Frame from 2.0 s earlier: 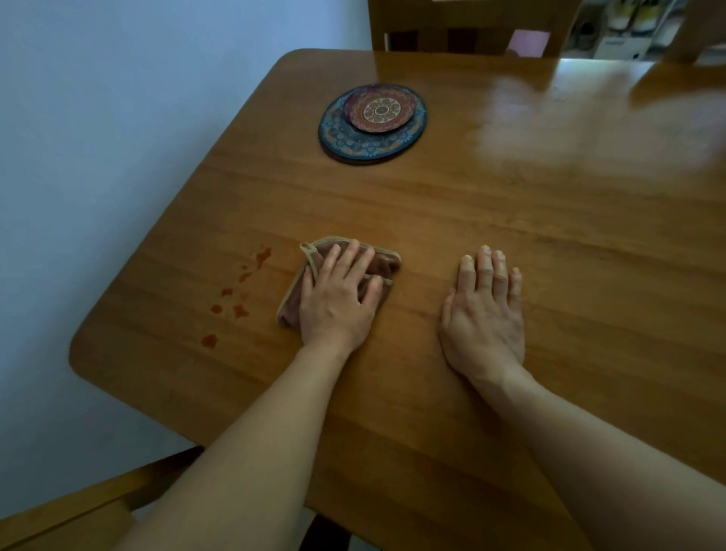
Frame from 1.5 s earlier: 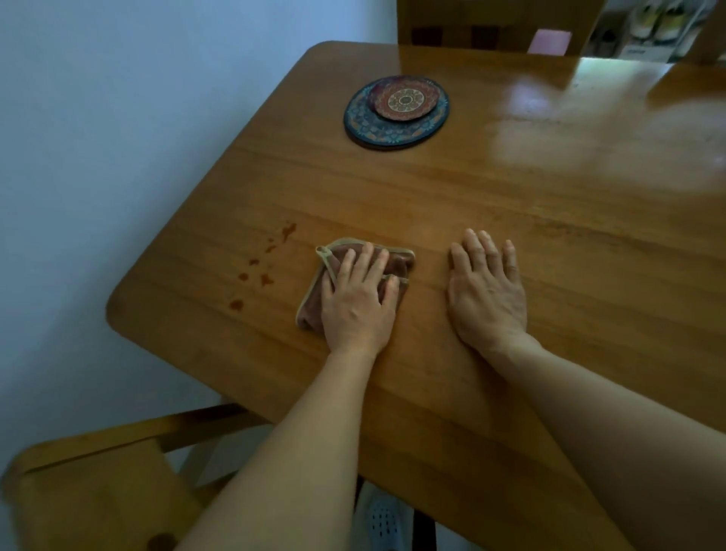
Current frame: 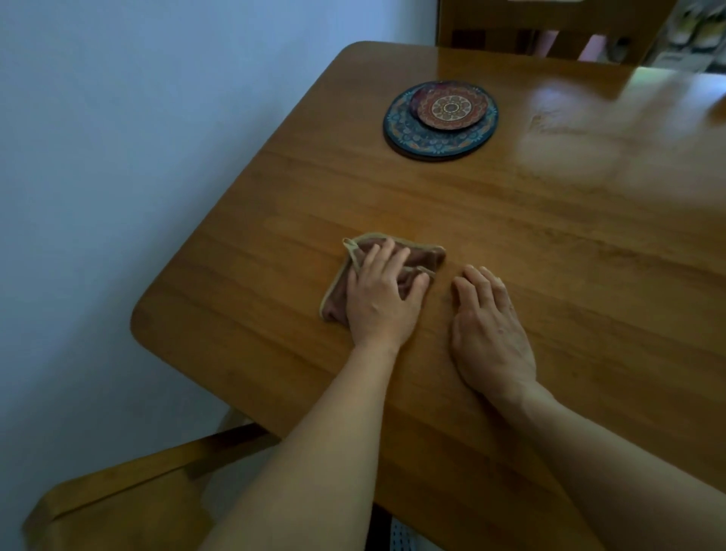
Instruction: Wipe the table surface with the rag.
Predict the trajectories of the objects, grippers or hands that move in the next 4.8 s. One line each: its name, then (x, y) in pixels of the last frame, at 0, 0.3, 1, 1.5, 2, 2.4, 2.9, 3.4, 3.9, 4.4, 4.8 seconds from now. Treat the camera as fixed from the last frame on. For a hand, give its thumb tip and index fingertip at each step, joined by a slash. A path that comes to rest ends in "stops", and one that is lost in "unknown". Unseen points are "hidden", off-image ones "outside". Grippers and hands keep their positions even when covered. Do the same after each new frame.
brown rag: (378, 276) (323, 321) (353, 321) (529, 349) (476, 356) (488, 256) (419, 295) (360, 203) (264, 221) (355, 221) (398, 247)
left hand: (425, 272)/(407, 248) (363, 331)/(355, 300) (402, 312)/(379, 286) (555, 339)/(568, 326) (352, 329)/(333, 301) (353, 331)/(331, 298) (274, 288)/(264, 263) (261, 265)/(248, 242) (258, 268)/(241, 249) (259, 267)/(248, 247) (316, 269)/(303, 245)
right hand: (458, 307)/(458, 274) (458, 306)/(457, 274) (465, 306)/(459, 274) (570, 301)/(555, 277) (433, 363)/(433, 318) (450, 257)/(466, 230) (399, 300)/(393, 266) (323, 206)/(340, 180) (238, 232)/(235, 212) (317, 229)/(329, 197) (368, 255)/(370, 220)

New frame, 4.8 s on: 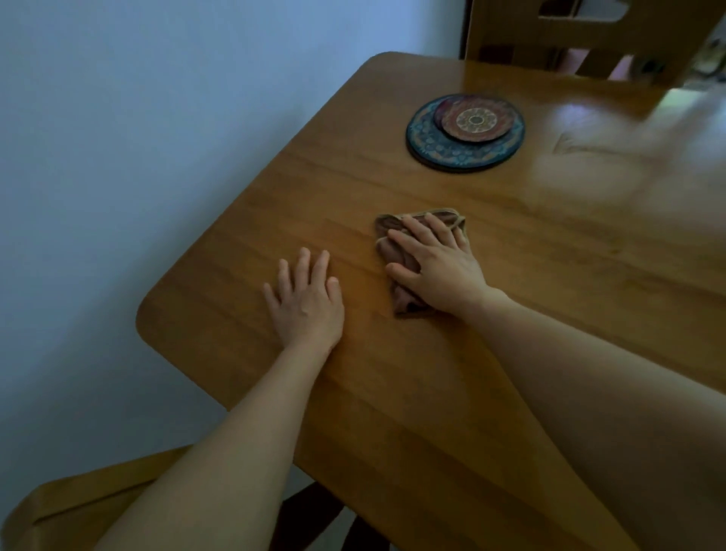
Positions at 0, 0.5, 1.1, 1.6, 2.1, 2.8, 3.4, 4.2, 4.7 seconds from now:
brown rag: (417, 257) (679, 271) (725, 430) outside outside (675, 501) outside outside hidden
left hand: (331, 273)/(319, 248) (550, 322)/(539, 281) (549, 324)/(536, 285) (657, 492)/(635, 427) (606, 506)/(565, 425) (600, 503)/(542, 423) (598, 495)/(536, 415) outside outside
right hand: (386, 263)/(390, 228) (635, 262)/(652, 230) (678, 437)/(674, 369) outside outside (647, 530)/(614, 441) outside/(538, 527) outside unknown

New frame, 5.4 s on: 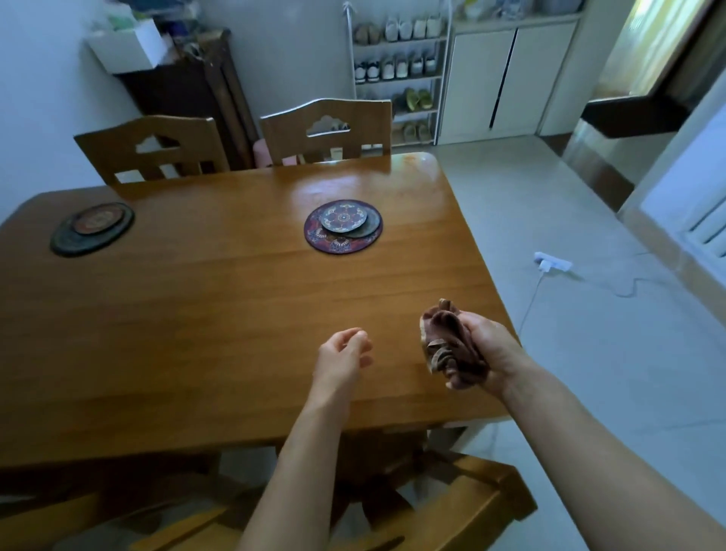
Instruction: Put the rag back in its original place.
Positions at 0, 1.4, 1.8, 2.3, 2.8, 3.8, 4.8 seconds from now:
brown rag: (451, 344) (607, 110) (521, 49) (439, 25) (369, 2) (224, 3) (178, 42)
left hand: (362, 330)/(365, 328) (536, 90)/(544, 93) (464, 27)/(470, 29) (397, 18)/(401, 19) outside (195, 10)/(197, 10) (157, 37)/(158, 37)
right hand: (446, 319)/(431, 321) (611, 79)/(623, 89) (520, 22)/(529, 32) (435, 6)/(432, 14) outside/(356, 2) outside/(209, 9) (177, 38)/(180, 40)

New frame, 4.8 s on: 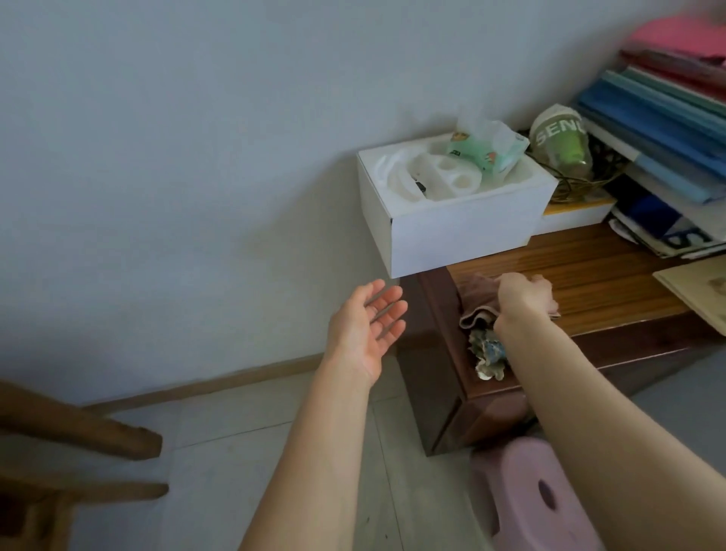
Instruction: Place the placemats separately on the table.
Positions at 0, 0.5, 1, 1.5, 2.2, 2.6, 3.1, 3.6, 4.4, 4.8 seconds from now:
brown rag: (488, 300) (477, 352) hidden hidden hidden hidden hidden hidden hidden hidden
left hand: (375, 289)/(386, 286) (181, 370)/(196, 363) unknown
right hand: (513, 284)/(537, 278) (330, 320)/(317, 303) outside unknown

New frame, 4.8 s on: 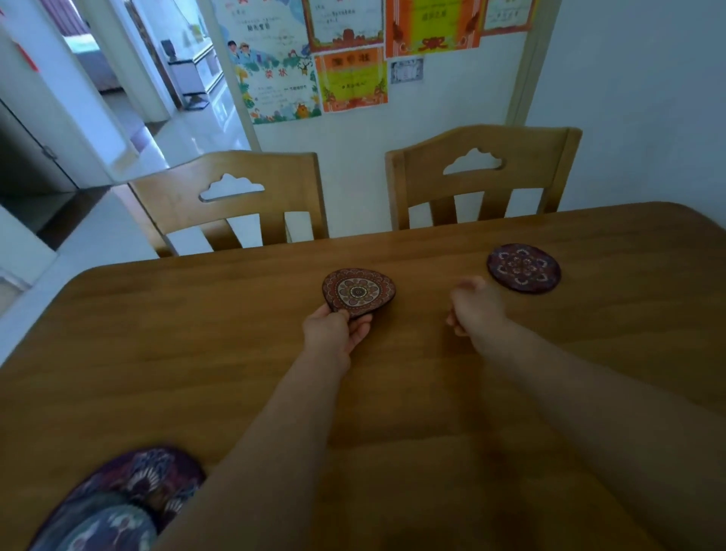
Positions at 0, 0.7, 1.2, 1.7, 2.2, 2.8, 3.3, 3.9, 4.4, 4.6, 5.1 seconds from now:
small orange-red round placemat: (358, 292) (252, 292) stops
small navy and cream floral placemat: (110, 534) (110, 534) (110, 534) outside outside outside outside outside outside outside outside
small light blue round placemat: (77, 514) (77, 514) (77, 514) (99, 513) outside outside outside stops
left hand: (344, 318)/(337, 303) (245, 317)/(239, 317) (149, 467)/(150, 441) outside/(22, 522) outside outside outside outside outside outside outside
right hand: (457, 296)/(455, 280) (366, 325)/(351, 319) (234, 450)/(217, 456) outside/(145, 510) outside outside outside outside outside outside outside

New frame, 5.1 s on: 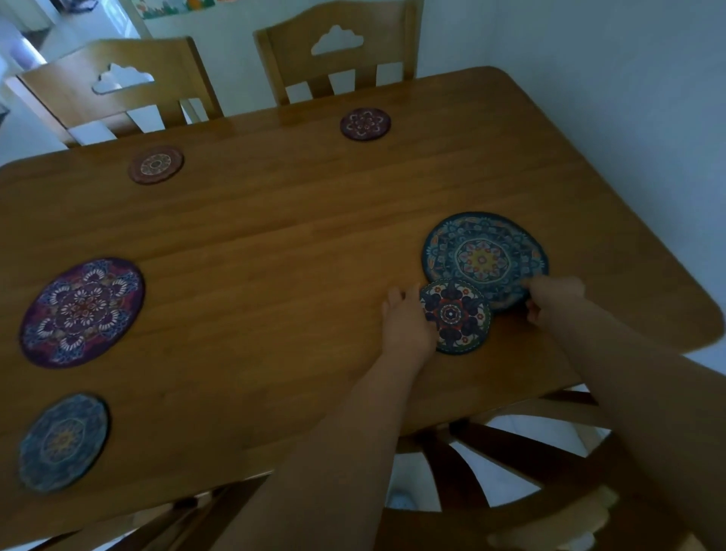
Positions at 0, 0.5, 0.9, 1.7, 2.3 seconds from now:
small navy and cream floral placemat: (453, 315) (462, 326) stops
large teal round placemat: (484, 260) (499, 213) (445, 249) (453, 249) (407, 196)
large dark red round placemat: hidden hidden hidden (452, 293) (311, 223)
left hand: (434, 319)/(417, 282) (444, 331)/(431, 299) (385, 279)/(396, 283) (416, 280)/(409, 279) (269, 228)/(262, 229)
right hand: (526, 284)/(535, 285) (554, 227)/(546, 228) (479, 257)/(483, 254) (497, 258)/(489, 258) (423, 208)/(418, 202)

